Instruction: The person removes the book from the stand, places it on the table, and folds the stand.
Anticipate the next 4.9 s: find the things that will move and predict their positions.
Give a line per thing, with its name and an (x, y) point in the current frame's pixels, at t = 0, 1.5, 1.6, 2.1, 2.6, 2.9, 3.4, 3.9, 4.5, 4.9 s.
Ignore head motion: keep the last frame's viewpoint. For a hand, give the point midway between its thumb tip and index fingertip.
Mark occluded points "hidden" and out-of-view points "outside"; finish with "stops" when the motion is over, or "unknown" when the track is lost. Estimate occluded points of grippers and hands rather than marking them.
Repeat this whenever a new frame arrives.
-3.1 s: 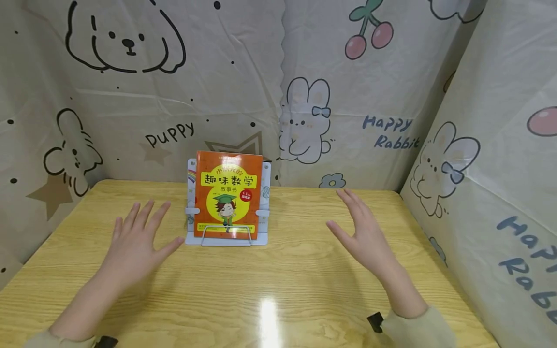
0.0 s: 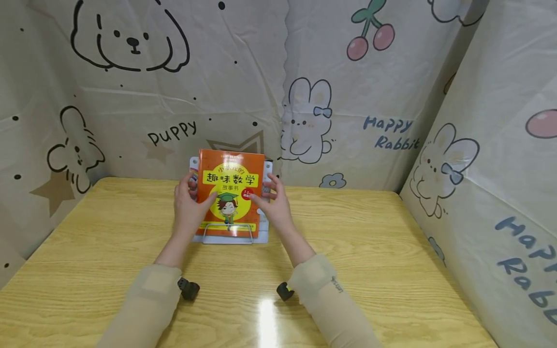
orange book: (230, 192) (229, 193) (228, 193) (229, 191) (230, 188) (231, 185) (232, 178) (232, 169) (234, 161) (239, 157)
left hand: (206, 182) (207, 183) (207, 183) (207, 181) (208, 178) (207, 176) (204, 173) (203, 167) (203, 158) (207, 155)
right hand: (259, 183) (261, 186) (261, 186) (261, 184) (263, 181) (262, 178) (265, 173) (266, 166) (270, 159) (277, 155)

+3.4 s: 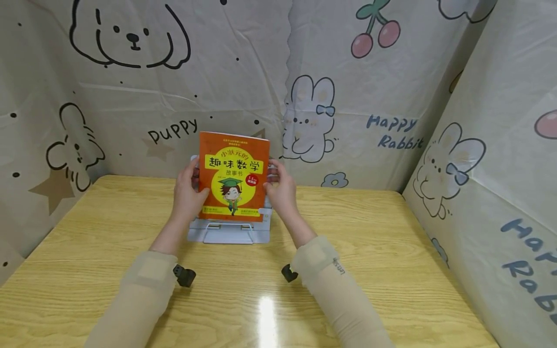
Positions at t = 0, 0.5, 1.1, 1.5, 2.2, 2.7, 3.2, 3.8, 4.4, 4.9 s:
orange book: (233, 177) (233, 168) (235, 159) (241, 156) (258, 154) (275, 156) (290, 169) (305, 193) (314, 215) (319, 228)
left hand: (205, 172) (204, 165) (204, 157) (208, 154) (221, 153) (235, 155) (249, 167) (268, 189) (279, 207) (285, 220)
right hand: (267, 172) (268, 165) (272, 158) (279, 155) (298, 152) (316, 150) (330, 162) (344, 184) (350, 203) (351, 215)

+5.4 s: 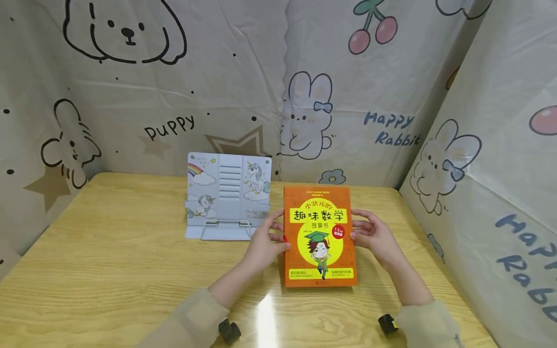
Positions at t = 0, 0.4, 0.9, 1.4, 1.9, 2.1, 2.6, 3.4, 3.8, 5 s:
orange book: (319, 235) (320, 238) (323, 239) (327, 238) stops
left hand: (287, 226) (290, 228) (294, 229) (299, 227) (300, 228) (300, 229) (299, 231) (293, 227) (290, 225) (244, 202)
right hand: (348, 221) (348, 223) (348, 225) (351, 223) (351, 224) (351, 225) (349, 227) (346, 214) (337, 205) (309, 203)

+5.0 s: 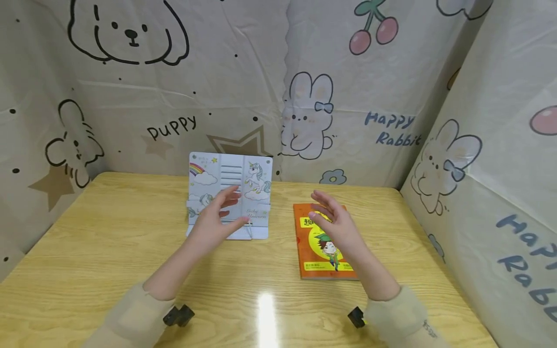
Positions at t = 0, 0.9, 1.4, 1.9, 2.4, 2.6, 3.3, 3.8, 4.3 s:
left hand: (244, 201) (197, 196) (191, 193) (189, 186) (195, 186) (197, 185) (197, 186) (198, 188) (198, 192)
right hand: (310, 202) (287, 204) (275, 200) (270, 193) stops

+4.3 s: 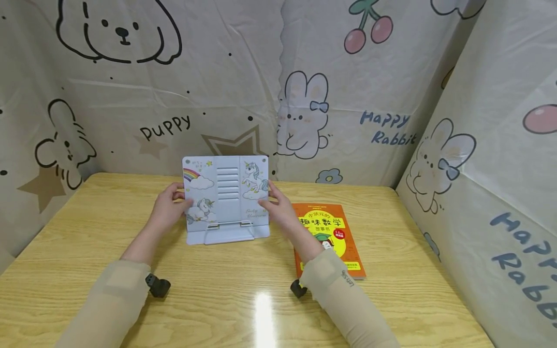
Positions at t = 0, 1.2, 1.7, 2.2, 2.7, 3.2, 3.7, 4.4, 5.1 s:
pale blue unicorn book stand: (227, 198) (232, 202) (234, 204) (234, 207) (234, 208) (234, 211) stops
left hand: (193, 192) (201, 202) (204, 207) (206, 213) (208, 218) (211, 223) (214, 229) (218, 233) (212, 222)

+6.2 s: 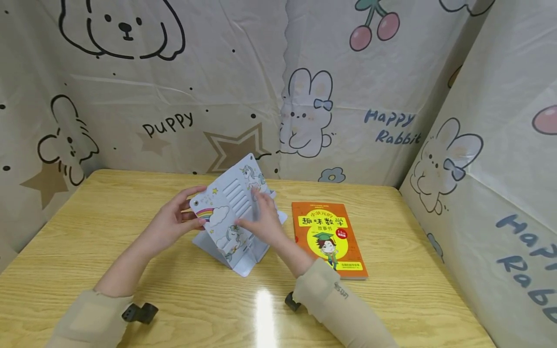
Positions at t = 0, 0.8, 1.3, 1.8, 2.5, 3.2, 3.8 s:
left hand: (209, 204) (211, 206) (214, 208) (219, 212) (220, 216) (223, 219) (224, 219)

